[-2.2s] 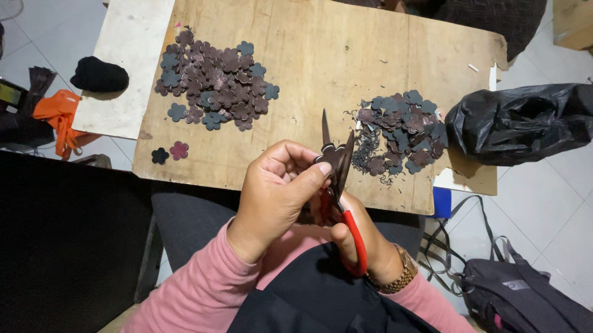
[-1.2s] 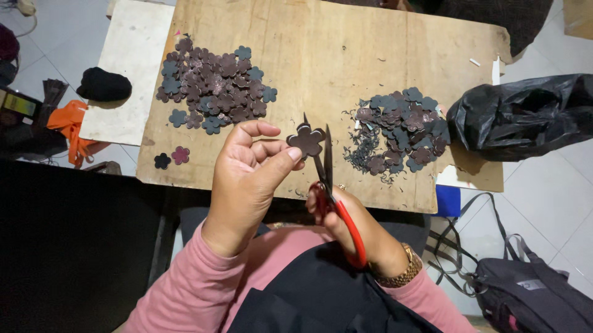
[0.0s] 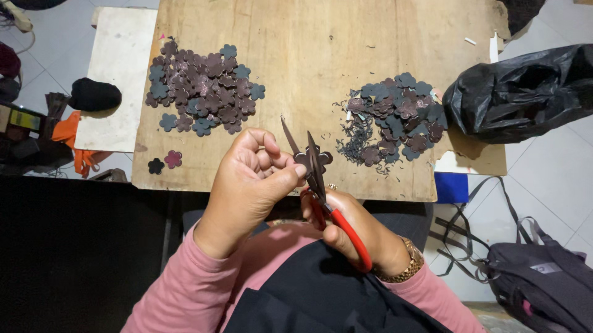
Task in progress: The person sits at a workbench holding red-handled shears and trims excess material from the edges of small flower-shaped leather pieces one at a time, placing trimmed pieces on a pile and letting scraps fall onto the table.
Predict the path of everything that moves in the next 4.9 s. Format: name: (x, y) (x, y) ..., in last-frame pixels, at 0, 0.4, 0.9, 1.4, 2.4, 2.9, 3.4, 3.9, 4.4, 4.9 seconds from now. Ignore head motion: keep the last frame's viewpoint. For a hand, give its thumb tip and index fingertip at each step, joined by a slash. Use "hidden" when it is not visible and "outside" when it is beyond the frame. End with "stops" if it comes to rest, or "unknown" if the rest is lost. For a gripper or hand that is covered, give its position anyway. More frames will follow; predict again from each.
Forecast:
red-handled shears: (324, 201) (323, 201) (327, 198) (364, 139) (384, 125) (373, 146) (371, 162) (378, 151) (323, 191) (328, 184)
brown leather flower piece: (313, 161) (313, 159) (290, 135) (306, 150) (276, 136) (305, 153) (312, 166) (300, 155) (300, 147) (314, 151)
left hand: (298, 168)/(277, 149) (298, 168)/(277, 151) (280, 151)/(273, 124) (293, 160)/(300, 147) (273, 146)/(272, 143) (308, 162)/(307, 156) (314, 173)/(313, 167) (299, 164)/(303, 151) (292, 159)/(289, 152) (307, 163)/(300, 157)
right hand: (331, 236)/(308, 215) (327, 235)/(307, 215) (312, 228)/(314, 215) (307, 166)/(313, 157) (335, 148)/(345, 135) (321, 165)/(332, 156) (329, 180)/(338, 172) (329, 182)/(337, 168) (300, 222)/(300, 177) (314, 215)/(300, 185)

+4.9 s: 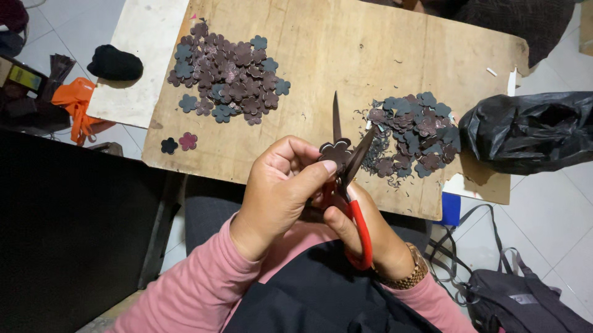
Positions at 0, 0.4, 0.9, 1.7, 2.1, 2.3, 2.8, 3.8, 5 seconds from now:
red-handled shears: (344, 188) (342, 191) (339, 193) (361, 153) (341, 175) (344, 173) (338, 180) stops
brown leather flower piece: (335, 154) (329, 149) (322, 155) (328, 124) (327, 145) (330, 149) (326, 150) (333, 155) (327, 152)
left hand: (327, 164)/(320, 157) (323, 161)/(314, 155) (319, 163)/(319, 152) (326, 134)/(328, 121) (330, 150)/(333, 142) (330, 155)/(332, 147) (323, 150)/(321, 148) (332, 154)/(324, 154) (324, 149)/(318, 145)
right hand: (328, 217)/(312, 185) (314, 218)/(319, 167) (318, 215)/(317, 170) (355, 185)/(326, 156) (330, 201)/(314, 167) (334, 202)/(315, 170) (331, 214)/(309, 173) (338, 207)/(310, 184) (337, 205)/(315, 200)

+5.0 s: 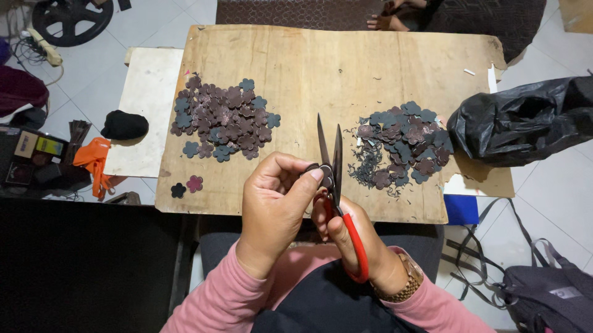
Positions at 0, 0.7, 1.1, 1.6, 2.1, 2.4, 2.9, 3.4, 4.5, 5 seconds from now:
brown leather flower piece: (320, 176) (308, 170) (309, 169) (311, 169) (306, 164) (304, 164) (304, 162) (309, 163) (307, 166) (304, 164)
left hand: (316, 174)/(310, 171) (308, 169)/(298, 155) (305, 167)/(291, 159) (309, 173)/(290, 162) (305, 171)/(286, 152) (301, 169)/(282, 151) (300, 168)/(278, 149) (305, 169)/(282, 148) (308, 176)/(284, 144) (303, 171)/(282, 137)

